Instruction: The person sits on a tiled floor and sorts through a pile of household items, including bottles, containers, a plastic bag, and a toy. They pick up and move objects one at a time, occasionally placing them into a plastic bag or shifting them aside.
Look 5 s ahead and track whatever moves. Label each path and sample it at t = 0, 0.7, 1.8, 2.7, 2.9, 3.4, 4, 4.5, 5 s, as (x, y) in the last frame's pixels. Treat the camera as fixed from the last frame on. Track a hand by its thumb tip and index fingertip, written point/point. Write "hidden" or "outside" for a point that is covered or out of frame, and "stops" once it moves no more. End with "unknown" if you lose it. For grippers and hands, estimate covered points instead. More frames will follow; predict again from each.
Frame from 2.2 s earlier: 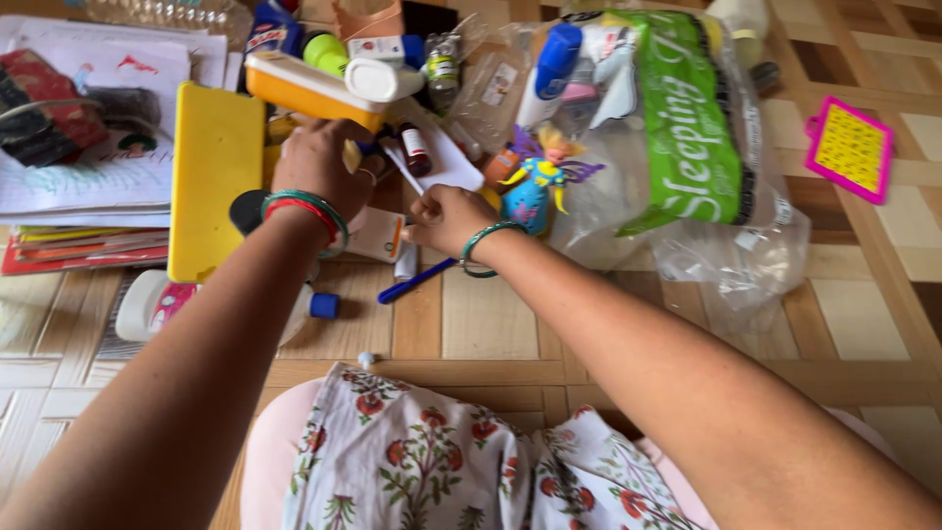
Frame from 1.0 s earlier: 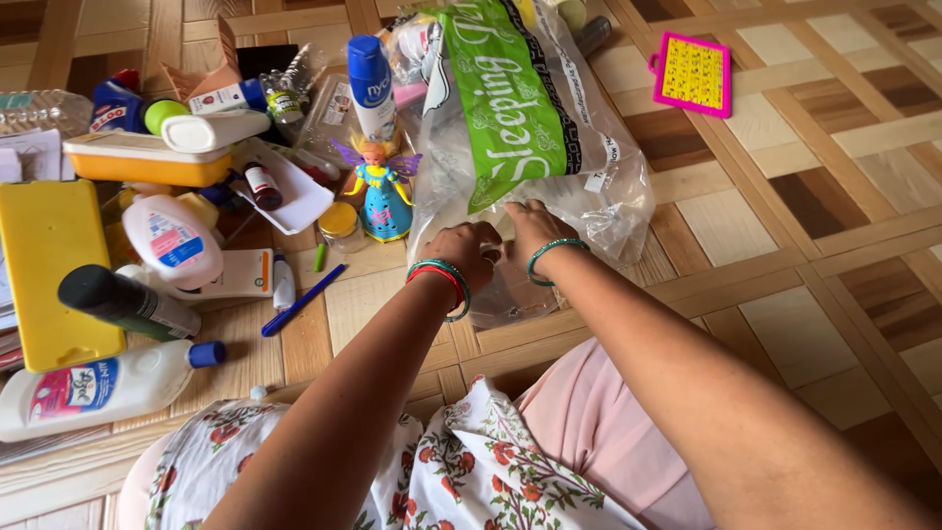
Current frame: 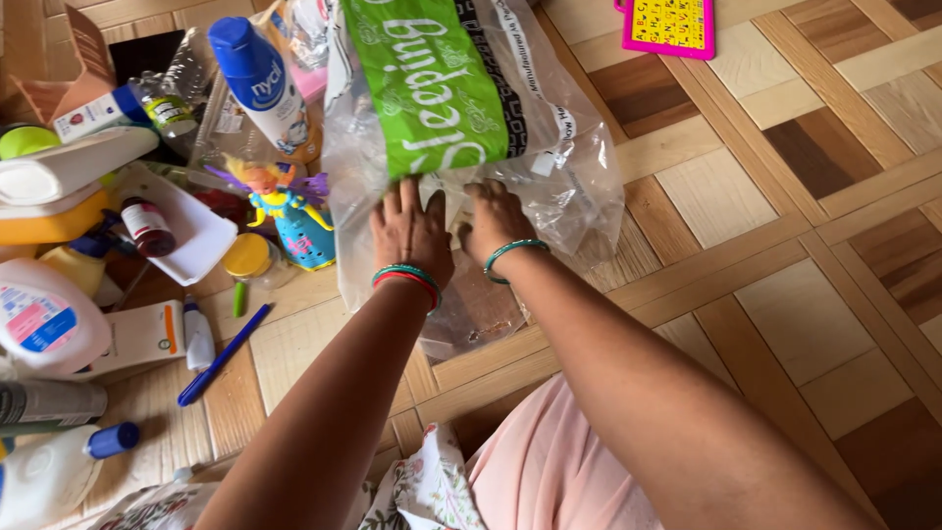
clear plastic bag with green label: (464, 132) (454, 118) (448, 138) (451, 134) (451, 135) (450, 123) (439, 80) (443, 101) (446, 103)
left hand: (447, 239)/(439, 196) (400, 227)/(398, 175) (420, 323)/(419, 241) (415, 324)/(416, 245) (414, 298)/(420, 240) (436, 247)/(424, 219) (420, 119)/(414, 85) (411, 175)/(411, 175) (431, 121)/(426, 105)
right hand: (460, 229)/(469, 186) (456, 237)/(473, 181) (464, 280)/(444, 235) (462, 312)/(440, 248) (462, 316)/(444, 256) (442, 258)/(440, 227) (442, 139)/(439, 105) (409, 103)/(410, 81) (407, 106)/(410, 86)

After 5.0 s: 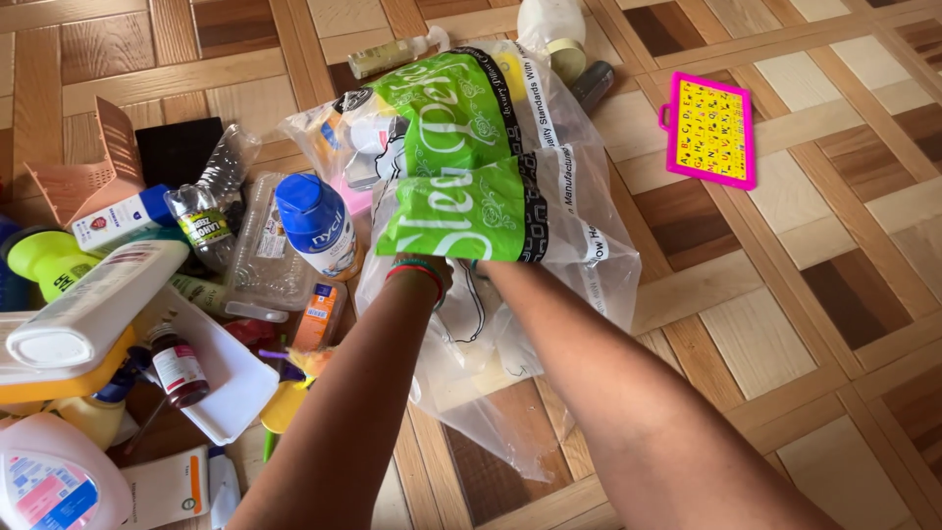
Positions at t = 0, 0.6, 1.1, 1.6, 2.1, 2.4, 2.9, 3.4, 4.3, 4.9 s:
clear plastic bag with green label: (483, 213) (490, 211) (561, 232) (595, 257) (576, 270) (586, 269) (612, 352) (586, 262) (476, 273) (476, 273)
left hand: (464, 227)/(457, 205) (483, 220)/(473, 194) (508, 221)/(493, 190) (536, 258)/(520, 224) (556, 342)/(549, 312) (581, 355)/(574, 311) (649, 324)/(633, 312) (611, 333)/(603, 260) (646, 232)/(657, 203) (635, 231)/(648, 182)
right hand: (442, 216)/(446, 192) (503, 174)/(508, 149) (567, 171)/(571, 142) (612, 217)/(617, 187) (528, 329)/(525, 297) (570, 329)/(570, 301) (661, 311)/(658, 288) (656, 334)/(696, 260) (686, 236)/(687, 227) (635, 209)/(663, 164)

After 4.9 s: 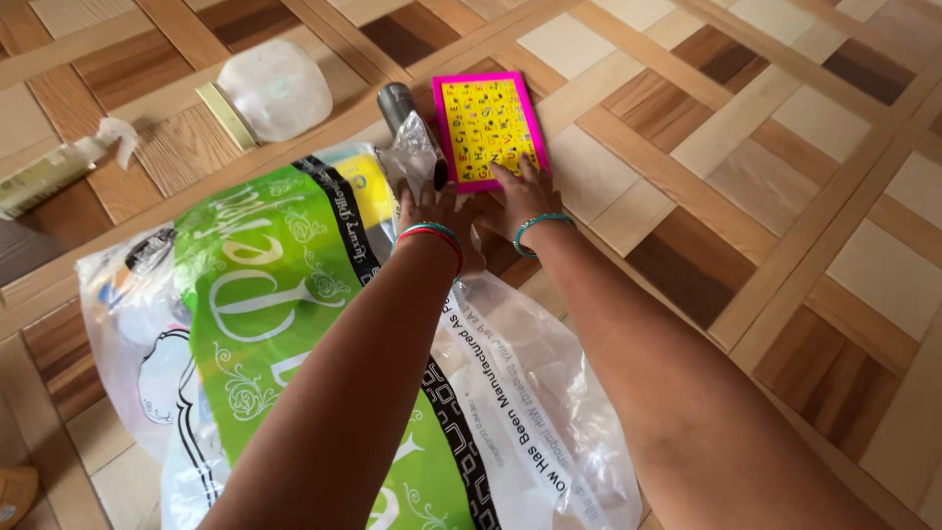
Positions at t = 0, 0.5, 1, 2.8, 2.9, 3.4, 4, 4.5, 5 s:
pink and yellow alphabet slate: (489, 130) (491, 122) (572, 227) hidden hidden (645, 269) stops
small spray bottle with white trigger: (56, 171) (56, 171) (56, 171) (56, 171) (56, 171) (59, 126) (49, 152) outside outside
clear jar with cream lid: (268, 94) (268, 94) (268, 94) (268, 94) (246, 79) (234, 86) (218, 91) (133, 73) outside
left hand: (473, 261)/(473, 196) (470, 244)/(468, 210) (469, 265)/(468, 249) (184, 170)/(125, 77) (200, 187)/(103, 80) (149, 187)/(57, 106) (127, 204)/(97, 158) (98, 200)/(27, 144) (139, 282)/(51, 236)
right hand: (477, 226)/(490, 164) (480, 209)/(479, 173) (481, 265)/(500, 249) (275, 96)/(306, 9) (277, 102)/(296, 11) (270, 106)/(251, 40) (272, 140)/(265, 48) (249, 118)/(272, 10) (183, 265)/(193, 127)

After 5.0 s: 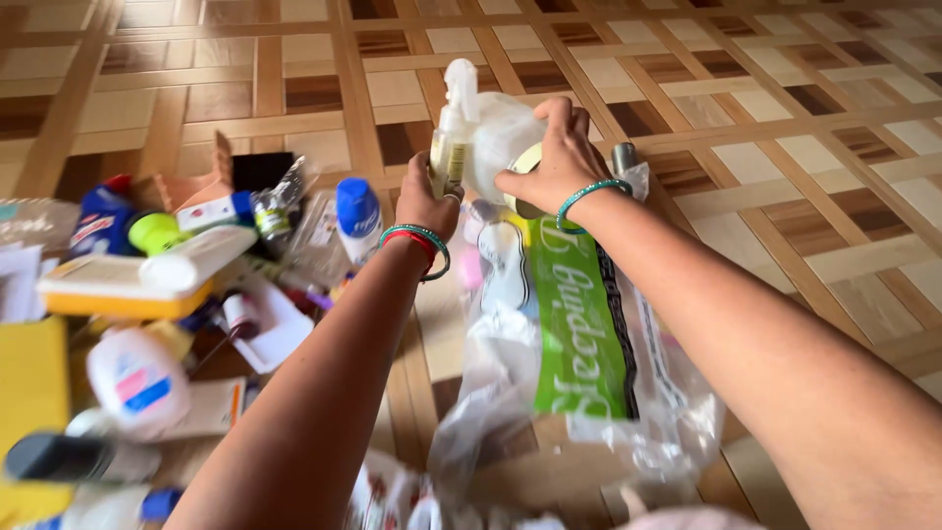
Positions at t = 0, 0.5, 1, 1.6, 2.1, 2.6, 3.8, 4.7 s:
small spray bottle with white trigger: (452, 140) (397, 168) (268, 265) (170, 510) (119, 430) (103, 467) (307, 374) (303, 330)
clear jar with cream lid: (509, 147) (477, 180) (390, 307) outside (195, 485) (253, 482) (355, 407) (349, 356)
left hand: (457, 189)/(430, 151) (418, 199)/(395, 161) (352, 238)/(299, 187) (282, 419)/(236, 379) (223, 404)/(170, 370) (232, 410)/(176, 390) (342, 377)/(313, 343) (335, 350)/(308, 319)
right hand: (504, 179)/(546, 111) (476, 190)/(522, 90) (395, 254)/(447, 132) (292, 426)/(300, 322) (227, 418)/(235, 334) (262, 395)/(270, 328) (386, 406)/(355, 300) (375, 362)/(349, 266)

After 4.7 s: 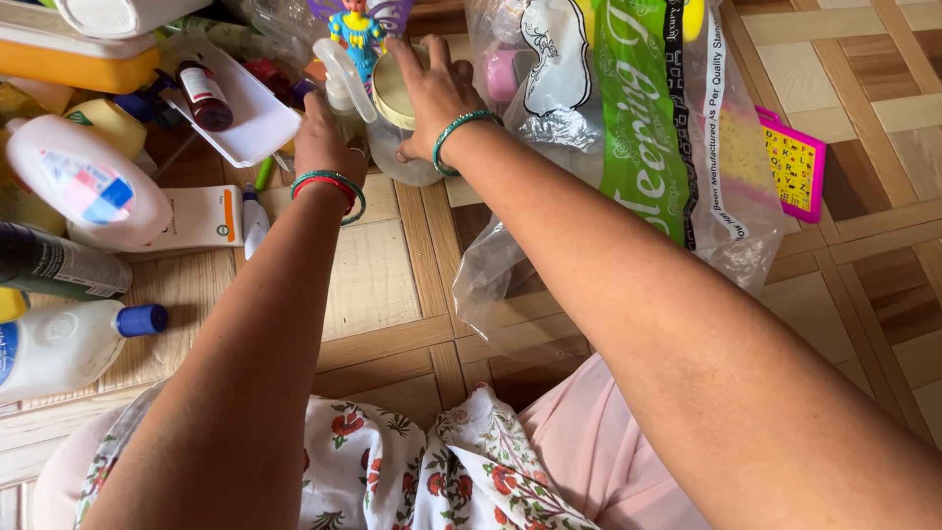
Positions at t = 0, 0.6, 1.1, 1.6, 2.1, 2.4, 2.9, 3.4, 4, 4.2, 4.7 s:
small spray bottle with white trigger: (344, 91) (335, 85) (289, 167) (294, 170) (243, 77) (198, 11) (212, 25) (184, 24) outside outside outside
clear jar with cream lid: (403, 121) (392, 115) (414, 99) stops
left hand: (355, 151)/(328, 109) (352, 147)/(290, 67) (311, 221)/(270, 127) (291, 200)/(269, 148) (229, 162)/(200, 94) (228, 166)/(199, 113) (268, 169)/(226, 114) (246, 128)/(149, 51) outside outside outside
right hand: (406, 162)/(389, 38) (395, 151)/(382, 23) (319, 208)/(299, 140) (321, 203)/(281, 146) (229, 97)/(225, 54) (166, 25)/outside (173, 36)/outside (109, 23)/outside outside outside outside

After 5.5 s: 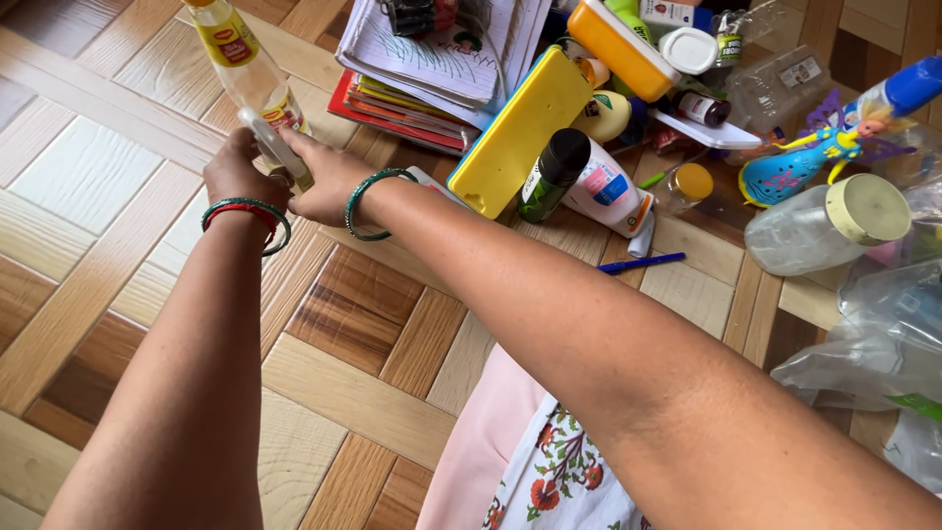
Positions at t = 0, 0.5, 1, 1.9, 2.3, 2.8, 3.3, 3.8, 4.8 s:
pale pink baby lotion bottle: (606, 190) (606, 190) (606, 190) (606, 190) (622, 154) (597, 174) (579, 189) (585, 190) (597, 177)
dark green bottle with black cap: (552, 175) (552, 175) (552, 175) (552, 175) (552, 175) (552, 175) (552, 175) (552, 175) (481, 116)
left hand: (286, 178)/(262, 137) (237, 169)/(217, 117) (602, 170)/(647, 123) (633, 268)/(647, 216) (633, 224)/(639, 202) (558, 166)/(583, 131) (505, 228)/(484, 152) (481, 285)/(499, 213) (486, 118)/(468, 39)
right hand: (292, 205)/(283, 123) (364, 185)/(356, 129) (617, 157)/(617, 141) (656, 281)/(670, 231) (636, 255)/(645, 229) (558, 236)/(581, 224) (547, 241)/(591, 214) (562, 251)/(582, 244) (504, 202)/(513, 150)

